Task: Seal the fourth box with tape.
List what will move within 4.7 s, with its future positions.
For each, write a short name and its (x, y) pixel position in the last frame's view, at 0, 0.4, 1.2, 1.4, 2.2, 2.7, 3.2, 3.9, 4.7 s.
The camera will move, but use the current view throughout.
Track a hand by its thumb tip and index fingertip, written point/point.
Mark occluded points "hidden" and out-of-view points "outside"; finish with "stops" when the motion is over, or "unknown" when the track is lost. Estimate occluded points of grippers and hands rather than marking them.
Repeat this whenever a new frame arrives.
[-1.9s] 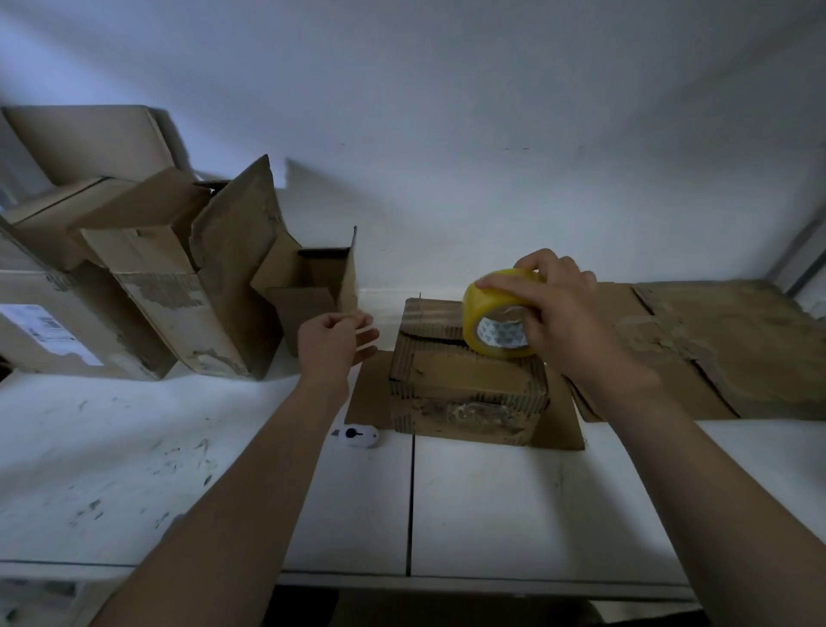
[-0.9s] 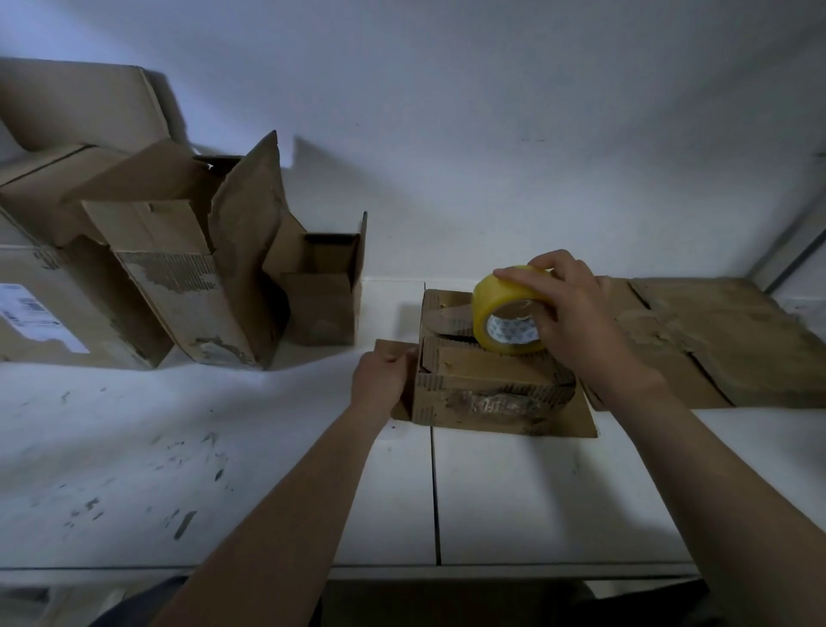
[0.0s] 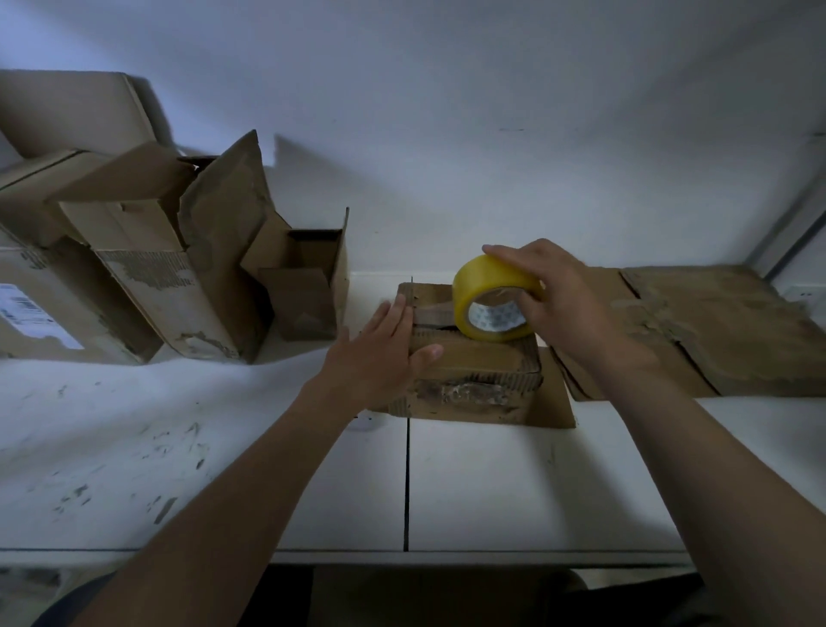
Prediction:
small brown cardboard box: (467, 357) (470, 356) (469, 354) (469, 354) (462, 348) (480, 342) (477, 354) (472, 355) (478, 358)
yellow tape roll: (494, 299) (517, 300) (575, 332) (568, 343) (573, 352) (529, 418) (463, 429) stops
small white box cutter: (365, 420) (365, 420) (365, 420) (365, 420) (365, 420) (365, 420) (365, 420) (371, 372) (494, 336)
left hand: (438, 345)/(409, 305) (443, 349)/(410, 304) (442, 346)/(411, 303) (445, 343)/(409, 301) (550, 358)/(523, 318) (473, 365)/(504, 344) (418, 364)/(437, 331) (387, 372)/(371, 363) (444, 349)/(425, 347)
right hand: (520, 294)/(488, 245) (539, 298)/(534, 246) (602, 335)/(552, 307) (588, 346)/(544, 315) (587, 351)/(549, 318) (512, 403)/(501, 359) (482, 365)/(468, 343) (476, 373)/(463, 349) (491, 340)/(501, 335)

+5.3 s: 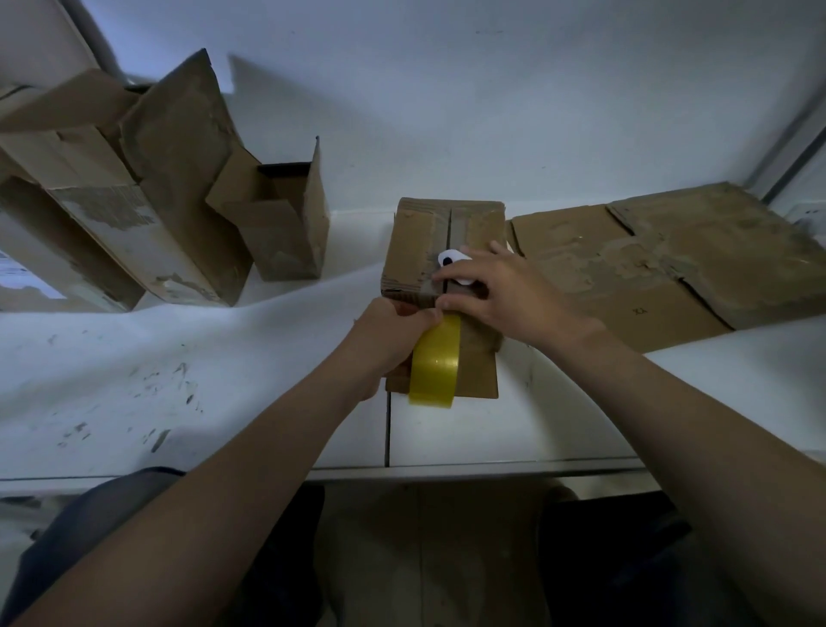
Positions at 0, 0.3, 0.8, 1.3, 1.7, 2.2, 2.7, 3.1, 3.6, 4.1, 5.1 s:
small brown cardboard box: (443, 282) (443, 284) (438, 309) (410, 406) (410, 411) (407, 426) (407, 424) (411, 412) (410, 413) (402, 443) (410, 412)
yellow tape roll: (435, 359) (433, 366) (415, 419) (399, 554) (415, 538) (420, 613) (433, 594) (432, 560) (430, 568) (424, 560) (419, 568)
small white box cutter: (456, 264) (456, 263) (457, 287) (425, 390) (421, 401) (424, 427) (422, 419) (427, 401) (427, 399) (429, 411) (425, 496)
left hand: (440, 306)/(438, 309) (443, 315)/(431, 314) (432, 352)/(414, 325) (415, 477)/(375, 421) (416, 465)/(388, 449) (440, 528)/(446, 521) (436, 518)/(429, 511) (426, 504)/(420, 484) (425, 511)/(421, 498) (415, 489)/(413, 483) (411, 492)/(412, 494)
right hand: (440, 298)/(433, 274) (436, 291)/(432, 273) (436, 328)/(428, 293) (397, 430)/(400, 381) (391, 442)/(397, 391) (397, 465)/(403, 429) (399, 455)/(406, 414) (411, 464)/(412, 398) (408, 466)/(412, 399) (439, 424)/(405, 382) (422, 494)/(443, 478)

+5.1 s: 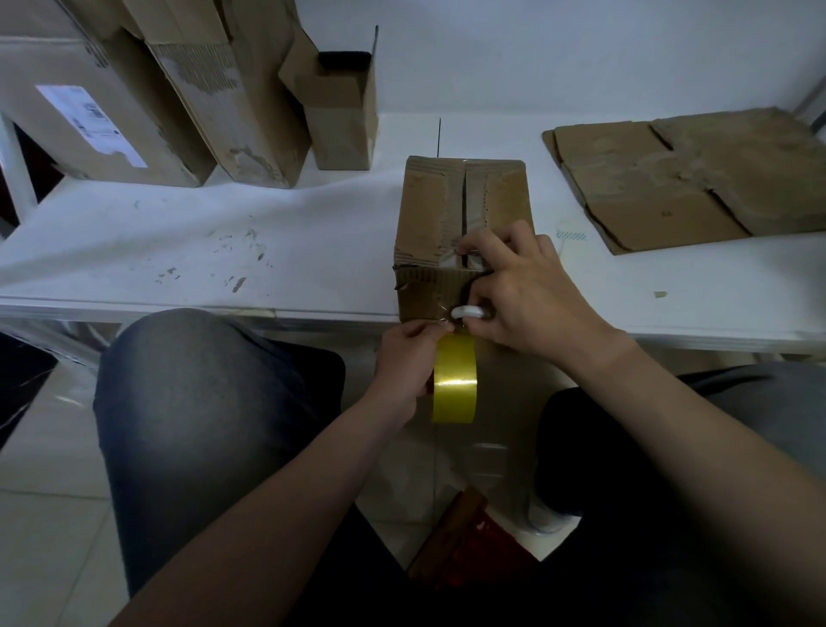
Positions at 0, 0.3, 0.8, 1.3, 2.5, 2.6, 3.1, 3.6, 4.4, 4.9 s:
small brown cardboard box: (461, 248) (462, 250) (466, 256) (466, 216) (471, 176) (471, 173) (468, 176) (467, 173) (502, 145) (502, 145)
yellow tape roll: (454, 378) (443, 383) (365, 333) (380, 216) (394, 176) (394, 177) (394, 182) (392, 174) (459, 131) (517, 128)
small white box cutter: (469, 312) (494, 326) (495, 278) (505, 191) (551, 216) stops
left hand: (452, 322)/(453, 324) (447, 326)/(454, 328) (384, 260)/(376, 259) (422, 186)/(384, 157) (430, 149)/(399, 128) (430, 148)/(399, 128) (429, 151)/(398, 133) (424, 140)/(391, 123) (446, 72)/(446, 63) (457, 86)/(460, 91)
right hand: (464, 315)/(482, 309) (491, 337)/(506, 330) (488, 278)/(499, 279) (504, 186)/(509, 200) (539, 116)/(528, 103) (497, 128)/(482, 116) (462, 188)/(456, 168) (453, 204)/(464, 176) (447, 168)/(486, 83) (503, 134)/(507, 74)

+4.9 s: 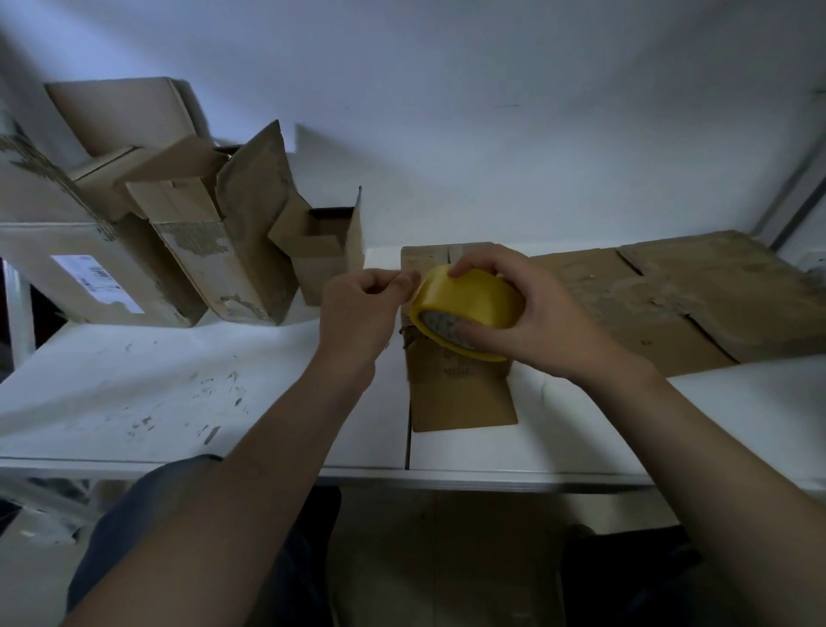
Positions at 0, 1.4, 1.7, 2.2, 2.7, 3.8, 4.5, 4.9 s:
small brown cardboard box: (456, 339) (456, 339) (456, 339) (456, 339) (422, 288) (422, 293) (408, 305) (407, 306)
yellow tape roll: (465, 314) (568, 320) (550, 316) (521, 313) (497, 300) (495, 298) (482, 310) (484, 313)
left hand: (413, 266)/(415, 271) (377, 321)/(382, 325) (381, 315)/(387, 316) (370, 296)/(356, 284) (492, 334)/(477, 294) (467, 313)/(451, 275) (422, 318)/(428, 286) (446, 320)/(454, 313)
right hand: (451, 321)/(452, 267) (541, 342)/(517, 315) (527, 339)/(506, 313) (507, 340)/(489, 314) (502, 336)/(482, 312) (501, 336)/(481, 310) (485, 342)/(467, 319) (490, 342)/(468, 319)

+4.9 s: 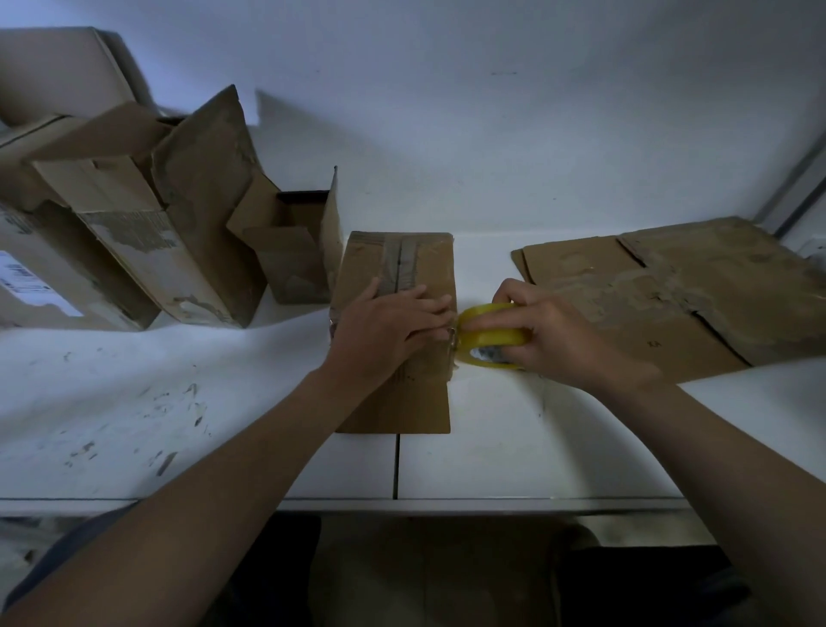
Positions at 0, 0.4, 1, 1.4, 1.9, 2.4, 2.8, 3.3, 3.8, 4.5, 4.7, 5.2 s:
small brown cardboard box: (394, 323) (399, 322) (396, 319) (388, 309) (392, 306) (397, 304) (398, 304) (413, 314) (428, 299) stops
yellow tape roll: (492, 336) (495, 334) (484, 338) (458, 352) (451, 345) (457, 352) (455, 365) (386, 409) (386, 409) (373, 424) (370, 421) (381, 435)
left hand: (439, 329)/(447, 318) (389, 325)/(392, 304) (330, 325)/(338, 295) (406, 306)/(365, 281) (433, 321)/(359, 275) (431, 330)/(354, 264) (426, 340)/(347, 263) (392, 368)/(378, 274) (391, 341)/(344, 312) (403, 364)/(405, 370) (404, 363)/(405, 368) (408, 377)/(408, 382)
right hand: (488, 351)/(464, 327) (485, 352)/(463, 325) (483, 351)/(459, 322) (452, 369)/(445, 327) (446, 355)/(432, 336) (450, 370)/(429, 327) (447, 389)/(429, 338) (431, 339)/(423, 313) (374, 328)/(406, 305) (372, 343)/(405, 309) (374, 345)/(404, 306) (381, 343)/(398, 303)

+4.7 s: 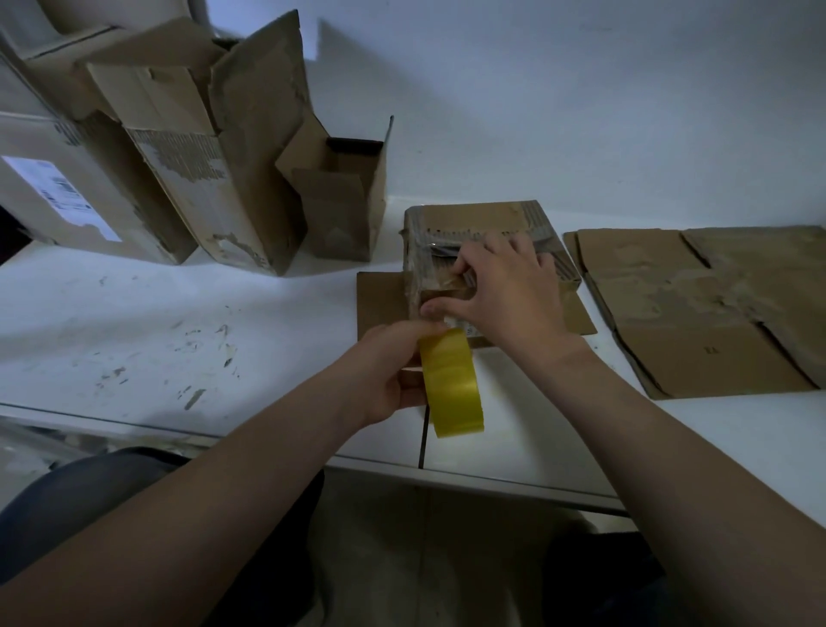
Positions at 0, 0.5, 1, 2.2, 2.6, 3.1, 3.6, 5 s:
yellow tape roll: (450, 383) (458, 400) (511, 407) (465, 405) (454, 405) (348, 377) (343, 303) (383, 322)
small white box cutter: hidden hidden (568, 349) (436, 319) (481, 322) (488, 233) (480, 239) (488, 255)
left hand: (450, 332)/(447, 338) (452, 347)/(448, 352) (448, 337)/(453, 342) (449, 338)/(444, 346) (445, 340)/(440, 346) (375, 306)/(371, 310) (365, 250)/(361, 253) (402, 254)/(410, 263)
right hand: (419, 309)/(454, 273) (427, 308)/(448, 269) (572, 353)/(573, 370) (419, 307)/(403, 299) (479, 333)/(460, 325) (491, 231)/(496, 230) (421, 308)/(428, 261) (483, 260)/(498, 252)

